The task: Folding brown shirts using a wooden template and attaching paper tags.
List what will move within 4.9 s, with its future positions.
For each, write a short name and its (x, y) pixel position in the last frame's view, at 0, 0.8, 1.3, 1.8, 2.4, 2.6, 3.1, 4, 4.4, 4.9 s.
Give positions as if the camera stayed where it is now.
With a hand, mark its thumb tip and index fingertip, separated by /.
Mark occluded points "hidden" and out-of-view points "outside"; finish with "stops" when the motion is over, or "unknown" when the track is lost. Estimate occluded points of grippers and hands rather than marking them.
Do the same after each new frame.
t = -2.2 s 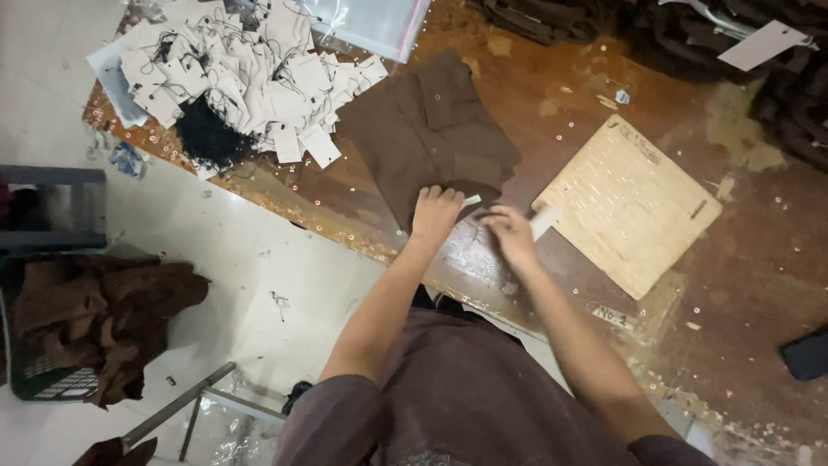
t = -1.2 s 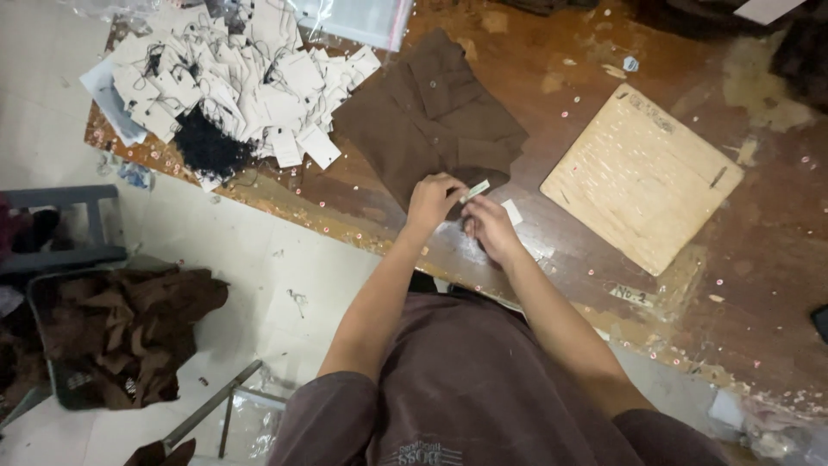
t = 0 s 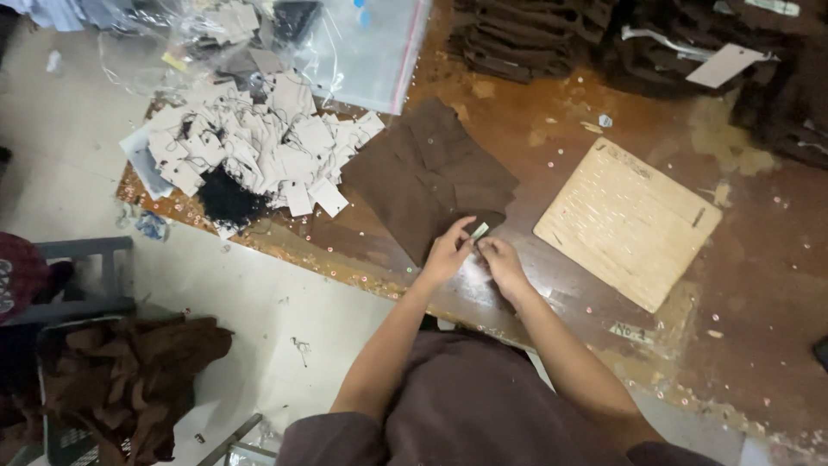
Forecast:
brown shirt: (430, 179) (429, 180) (429, 178) (430, 179) (429, 177) (428, 177) (427, 175) (431, 140) (439, 133) (495, 226)
white paper tag with string: (476, 274) (472, 273) (471, 272) (473, 272) (472, 273) (472, 272) (471, 264) (733, 60) stops
left hand: (470, 243)/(474, 219) (470, 241)/(476, 215) (469, 240)/(473, 215) (467, 240)/(473, 218) (469, 238)/(474, 217) (470, 239)/(475, 218) (470, 231)/(471, 218) (408, 189)/(402, 163) (411, 176)/(404, 153) (508, 233)/(486, 213)
right hand: (482, 243)/(476, 245) (478, 237)/(472, 241) (476, 239)/(469, 242) (477, 239)/(473, 243) (478, 237)/(473, 239) (478, 237)/(472, 241) (477, 232)/(475, 234) (453, 168)/(461, 154) (458, 167)/(468, 150) (528, 218)/(535, 218)

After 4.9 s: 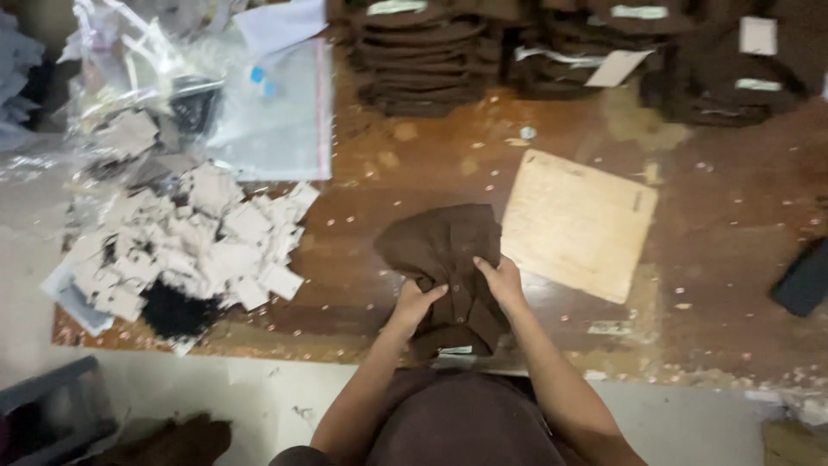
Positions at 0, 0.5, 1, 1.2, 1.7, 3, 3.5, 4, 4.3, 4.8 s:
brown shirt: (446, 269) outside outside outside outside outside outside outside hidden hidden
brown shirt: hidden hidden hidden hidden outside outside outside outside (725, 462) (521, 305)
left hand: (456, 285)/(432, 265) outside (579, 124)/(570, 91) (606, 322)/(617, 312) outside outside outside outside (562, 460)/(537, 457) (363, 313)/(354, 294)
right hand: (473, 258)/(481, 252) outside (731, 121)/(704, 120) (586, 325)/(594, 307) outside outside outside outside outside (440, 255)/(441, 230)

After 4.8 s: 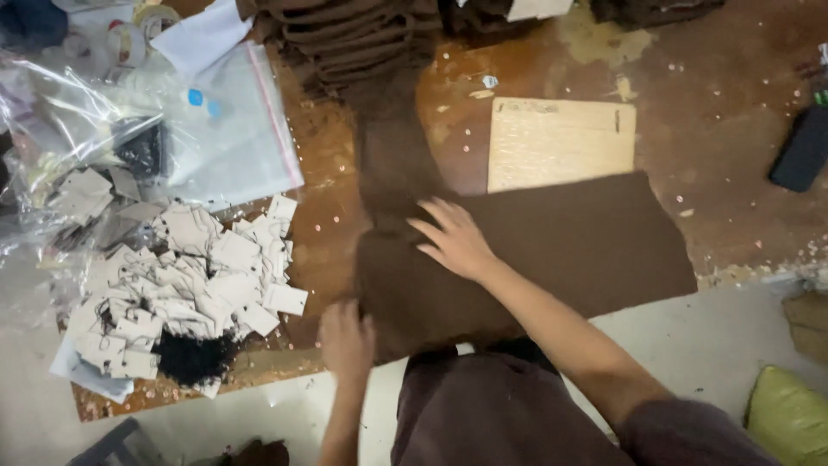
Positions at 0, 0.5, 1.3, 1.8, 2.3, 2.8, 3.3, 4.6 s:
brown shirt: (517, 265) (487, 225) (467, 215) (478, 207) (489, 228) (466, 229) (489, 251) (497, 231)
wooden folding board: (563, 153) (563, 153) (563, 153) (497, 200) (423, 252) (337, 287) (329, 269) (329, 269)
left hand: (368, 315)/(354, 300) (405, 186)/(390, 170) (522, 139)/(515, 110) (471, 176)/(469, 155) (322, 353)/(320, 337) (297, 337)/(280, 329) (380, 390)/(373, 379) (362, 313)/(367, 306)
right hand: (426, 238)/(420, 213) (515, 148)/(535, 119) (612, 85)/(626, 94) unknown

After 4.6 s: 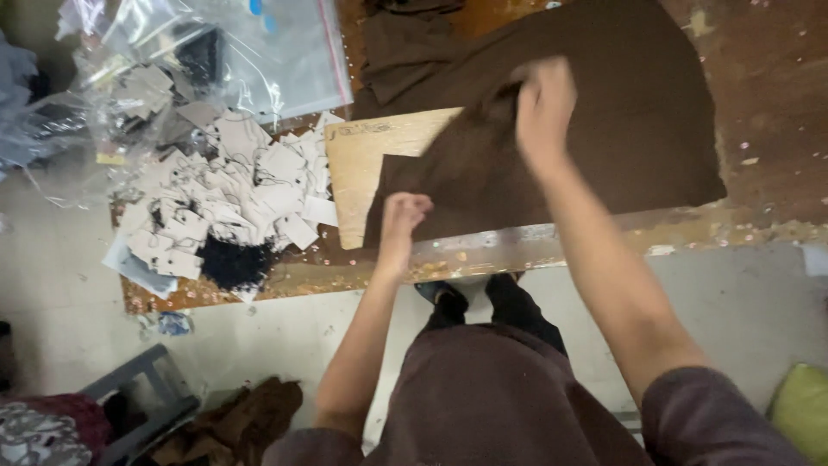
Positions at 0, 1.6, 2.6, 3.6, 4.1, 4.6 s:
brown shirt: (556, 136) (542, 125) (525, 160) (522, 155) (532, 146) (513, 155)
left hand: (412, 204)/(415, 201) (400, 132)/(381, 129) (404, 184)/(407, 179) (491, 181)/(480, 159) (624, 190)/(611, 155) (645, 210)/(646, 203)
right hand: (523, 103)/(535, 76) (653, 119)/(653, 101) (531, 276)/(528, 267) (444, 116)/(442, 90) (745, 91)/(756, 62) (660, 83)/(658, 74)

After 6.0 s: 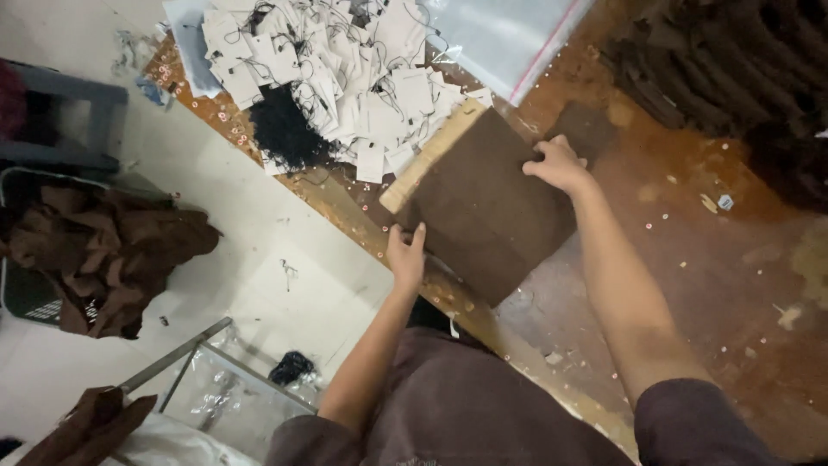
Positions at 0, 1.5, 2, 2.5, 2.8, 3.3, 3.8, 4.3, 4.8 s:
brown shirt: (489, 205) (527, 221) (519, 193) (519, 193) (519, 193) (523, 192) (515, 191) stops
wooden folding board: (433, 153) (709, 310) stops
white paper tag with string: hidden hidden hidden hidden (491, 187) (609, 303) (559, 287) (551, 295) hidden
left hand: (425, 227)/(410, 230) (482, 273)/(473, 268) (421, 131)/(434, 114) (424, 107)/(433, 98) (494, 194)/(504, 189) (516, 297)/(531, 283) (518, 272)/(515, 269) (522, 273)/(526, 272) (526, 263)/(523, 231)
right hand: (526, 170)/(537, 152) (708, 344)/(738, 355) (491, 212)/(513, 186) (492, 209)/(514, 183) (512, 222)/(534, 192) (624, 304)/(618, 314) (522, 290)/(519, 285) (519, 290)/(519, 275) (539, 312)/(538, 303)

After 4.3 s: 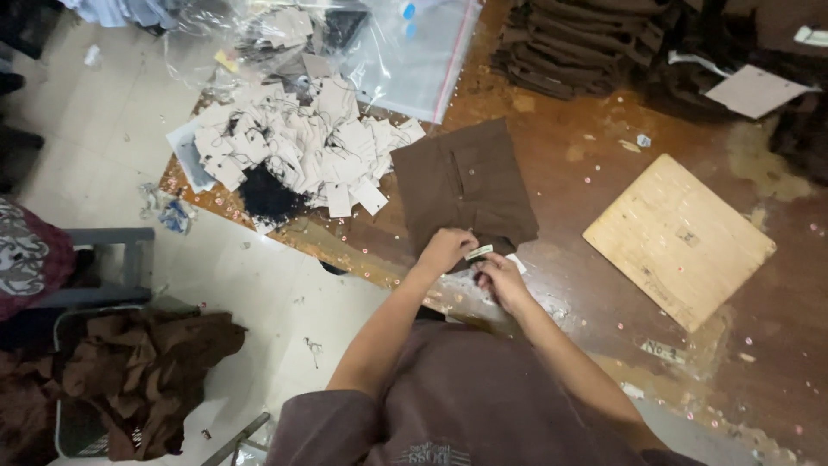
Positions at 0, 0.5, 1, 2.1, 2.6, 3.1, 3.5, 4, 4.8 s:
brown shirt: (463, 192) (464, 197) (464, 194) (465, 196) (465, 192) (466, 191) (481, 170) (510, 224) outside
white paper tag with string: (516, 264) hidden hidden (483, 292) (483, 291) (472, 275) (500, 186) stops
left hand: (474, 245)/(478, 244) (470, 232)/(461, 210) (484, 261)/(493, 235) (483, 261)/(492, 235) (484, 262)/(494, 238) (460, 257)/(456, 242) (462, 230)/(462, 211) (461, 238)/(437, 229) outside
right hand: (483, 265)/(480, 254) (508, 280)/(505, 273) (497, 276)/(497, 275) (490, 264)/(490, 260) (489, 264)/(487, 260) (478, 289)/(487, 285) (507, 223)/(507, 204) (555, 245)/(574, 243) unknown

